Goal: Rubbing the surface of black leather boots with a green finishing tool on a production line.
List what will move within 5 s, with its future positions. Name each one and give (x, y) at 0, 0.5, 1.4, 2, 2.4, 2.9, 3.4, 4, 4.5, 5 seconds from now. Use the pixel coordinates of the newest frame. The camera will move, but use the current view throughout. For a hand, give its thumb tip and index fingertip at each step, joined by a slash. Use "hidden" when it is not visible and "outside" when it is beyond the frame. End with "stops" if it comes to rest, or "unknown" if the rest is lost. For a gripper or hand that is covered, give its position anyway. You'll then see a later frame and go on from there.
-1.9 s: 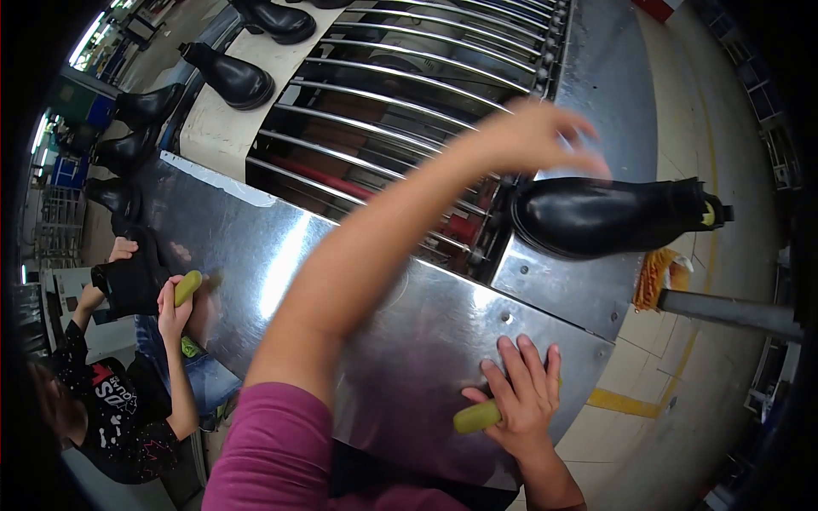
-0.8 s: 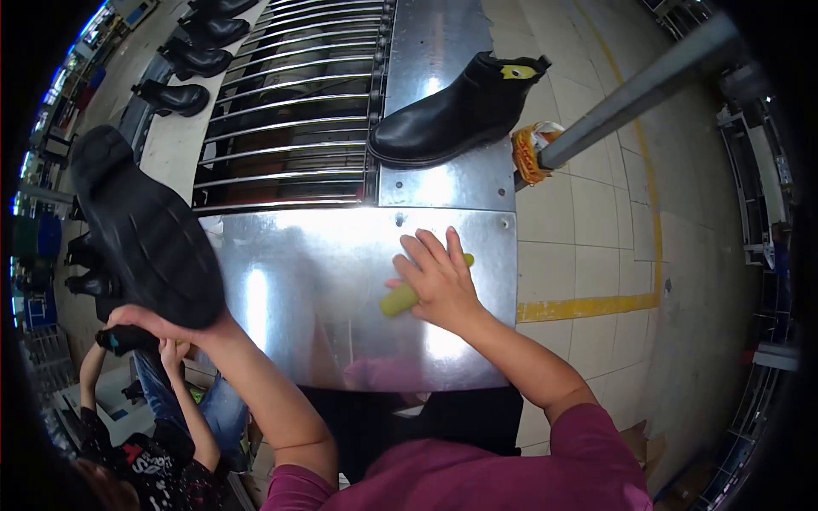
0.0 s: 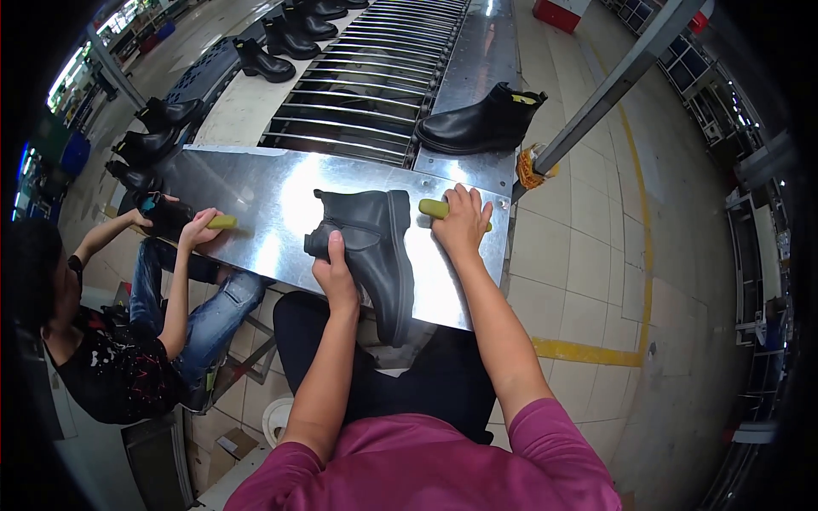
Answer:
green finishing tool: (454, 215) (457, 206) (424, 176) (426, 210) (427, 191) (401, 182) (413, 152) (410, 157) (415, 156) (420, 166)
black leather ankle boot: (371, 253) (370, 252) (360, 245) (357, 248) (356, 245) (356, 250) (348, 248) (350, 245) (363, 244) (355, 247)
right hand: (443, 215)/(448, 195) (450, 200)/(454, 192) (412, 148)/(409, 164) (419, 188)/(414, 205) (411, 163)/(414, 181) (377, 179)/(385, 184) (391, 131)/(398, 145) (393, 135)/(392, 153) (394, 133)/(397, 155) (399, 144)/(402, 170)

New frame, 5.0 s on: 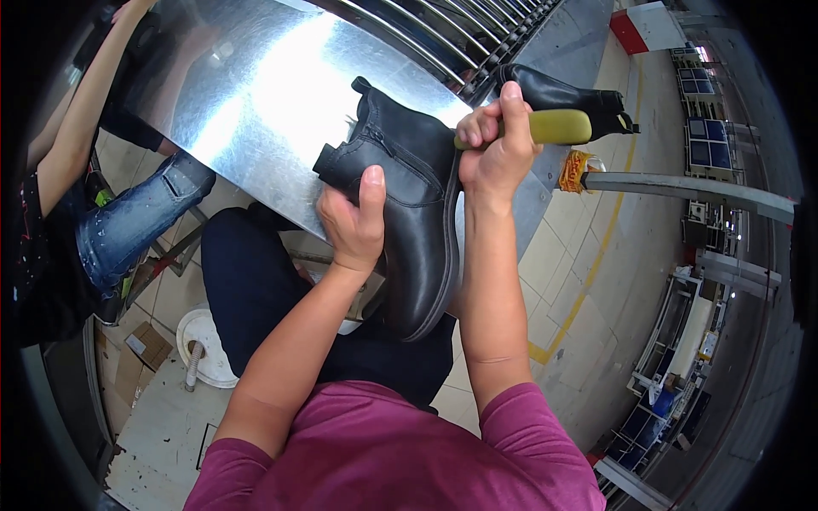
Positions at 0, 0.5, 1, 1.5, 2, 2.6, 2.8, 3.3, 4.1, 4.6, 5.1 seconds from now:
green finishing tool: (524, 129) (515, 122) (527, 185) (520, 279) (386, 403) (437, 398) (462, 301) (452, 233) (447, 189) (422, 176) (438, 196)
black leather ankle boot: (406, 202) (409, 200) (409, 206) (412, 207) (414, 204) (334, 240) (302, 270) (299, 271) (301, 256) (291, 250) (312, 283)
left hand: (371, 171)/(374, 169) (384, 171)/(376, 165) (378, 169)/(378, 163) (374, 161)/(377, 160) (370, 161)/(375, 154) (315, 254)/(292, 206) (281, 316)/(264, 264) (305, 319)/(270, 248) (301, 282)/(266, 234) (284, 268)/(251, 213) (294, 304)/(289, 261)
right hand: (514, 87)/(495, 117) (505, 79)/(491, 106) (517, 146)/(489, 175) (498, 248)/(472, 266) (335, 386)/(360, 383) (398, 396)/(396, 369) (450, 284)/(431, 266) (471, 197)/(438, 201) (457, 146)/(434, 156) (422, 126)/(401, 143) (446, 154)/(428, 163)

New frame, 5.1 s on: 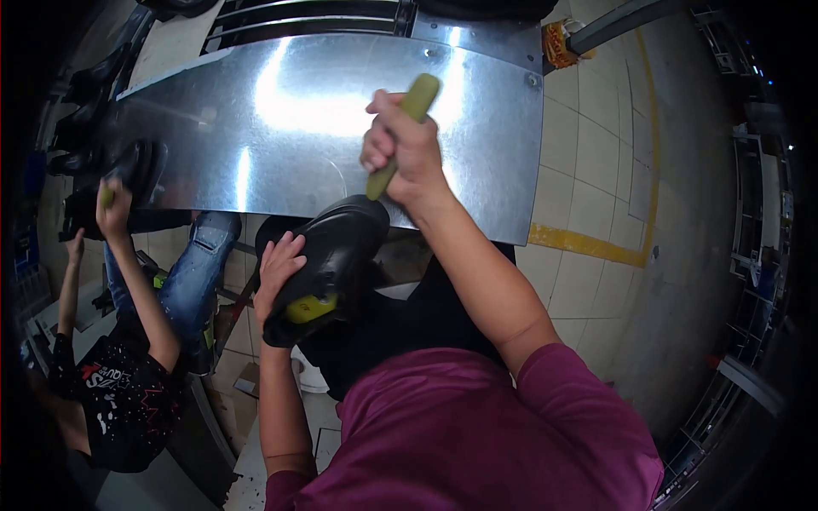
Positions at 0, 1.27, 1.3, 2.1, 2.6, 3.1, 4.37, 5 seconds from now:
green finishing tool: (403, 134) (417, 160) (415, 163) (393, 199) (383, 155) (307, 146) (492, 166) (501, 160)
black leather ankle boot: (332, 266) (316, 260) (314, 261) (310, 241) (332, 273) (334, 262) (407, 188) (405, 188)
left hand: (324, 291)/(302, 255) (327, 297)/(287, 246) (324, 297)/(284, 244) (314, 282)/(279, 245) (323, 293)/(317, 270) (329, 280)/(333, 260) (408, 240)/(451, 222) (425, 244)/(449, 213)
right hand: (384, 94)/(377, 111) (400, 115)/(392, 142) (400, 117)/(392, 144) (331, 177)/(350, 168) (356, 129)/(369, 156) (277, 161)/(298, 166) (475, 157)/(473, 143) (471, 148)/(473, 139)

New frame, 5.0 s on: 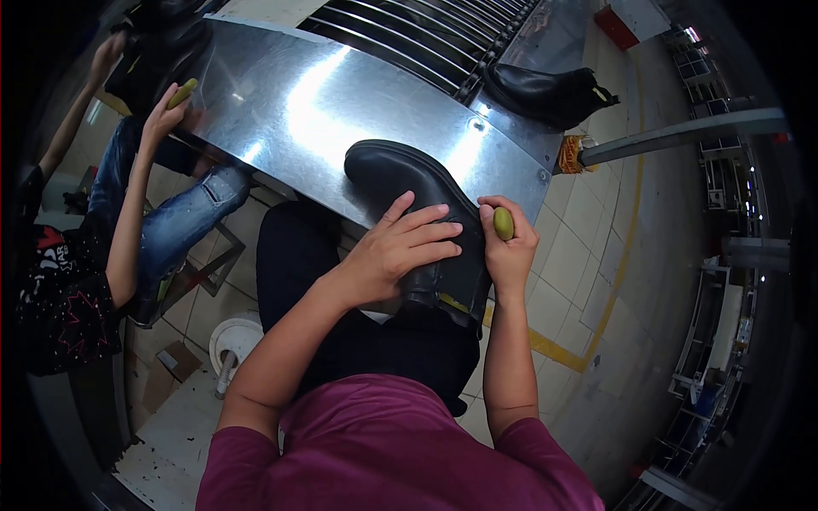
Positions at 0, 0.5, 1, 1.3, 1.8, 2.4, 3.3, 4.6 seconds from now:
green finishing tool: (504, 225) (510, 222) (491, 138) (424, 97) (380, 93) (634, 209) (526, 247) (493, 181)
black leather ankle boot: (424, 220) (425, 220) (423, 215) (426, 214) (429, 213) (452, 178) (437, 165) (377, 183)
left hand: (421, 272)/(454, 250) (428, 279)/(459, 247) (429, 273)/(461, 251) (426, 270)/(468, 260) (441, 268)/(474, 255) (446, 205)/(454, 159) (464, 229)/(500, 196) (439, 222)/(444, 170)
right hand: (484, 208)/(488, 203) (488, 205)/(491, 202) (467, 112)/(465, 111) (388, 84)/(392, 86) (355, 70)/(360, 77) (654, 167)/(639, 164) (542, 220)/(533, 215) (487, 155)/(482, 161)

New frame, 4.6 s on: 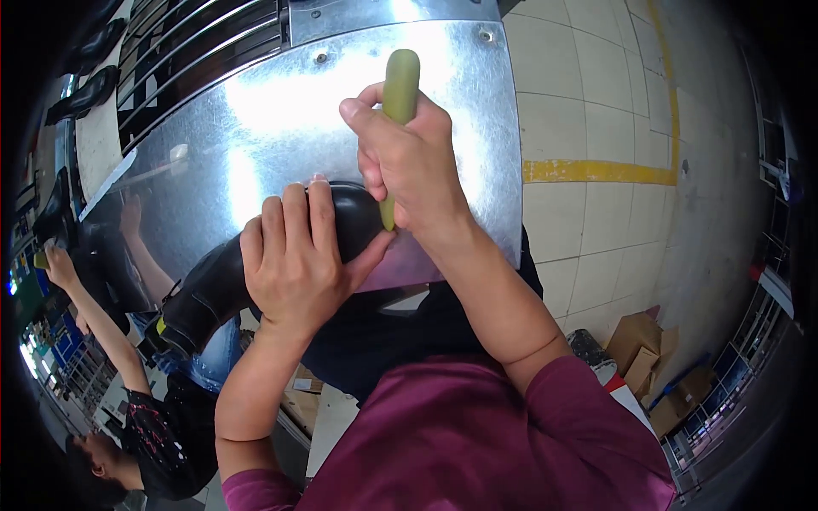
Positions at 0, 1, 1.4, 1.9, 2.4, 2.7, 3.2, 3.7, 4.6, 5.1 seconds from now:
green finishing tool: (396, 130) (322, 99) (328, 88) (466, 50) (403, 73) (386, 72) (418, 199) (497, 105) (462, 17) (430, 60)
black leather ankle boot: (275, 255) (262, 253) (244, 261) (265, 229) (280, 236) (293, 244) (315, 254) (311, 288) outside outside
left hand: (375, 230)/(318, 179) (388, 231)/(320, 199) (216, 333)/(195, 345) (247, 300)/(207, 281) (278, 329)/(243, 299) (305, 332)/(275, 305) (361, 315)/(336, 316) (331, 365)/(309, 342) outside outside
right hand: (351, 106)/(357, 114) (270, 87)/(279, 90) (293, 48)/(296, 57) outside/(436, 0) (350, 42)/(348, 78) (325, 62)/(336, 91) (371, 184)/(379, 202) (431, 98)/(419, 83) (395, 42)/(386, 35) (389, 74)/(391, 73)

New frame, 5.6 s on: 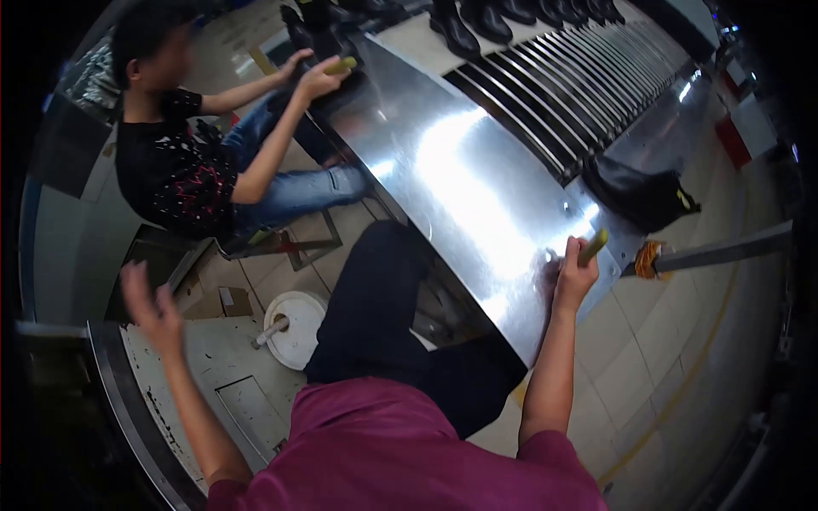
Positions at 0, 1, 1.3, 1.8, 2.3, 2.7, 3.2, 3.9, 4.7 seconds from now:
green finishing tool: (589, 252) (473, 156) (468, 154) (504, 154) (538, 147) (608, 253) (589, 200) (581, 208) (591, 213)
black leather ankle boot: (454, 28) (454, 28) (468, 23) (488, 24) (449, 159) (496, 235) stops
left hand: (153, 290)/(132, 278) (456, 47)/(422, 32) (465, 47)/(425, 27) (451, 43)/(434, 40) (410, 186)/(445, 189) (495, 234)/(496, 229) (494, 238)/(493, 242) stops
right hand: (572, 240)/(569, 245) (467, 155)/(478, 147) (464, 156)/(478, 145) (494, 141)/(495, 149) (521, 138)/(519, 144) (601, 228)/(601, 229) (596, 172)/(589, 176) (583, 184)/(565, 206) (612, 191)/(584, 205)

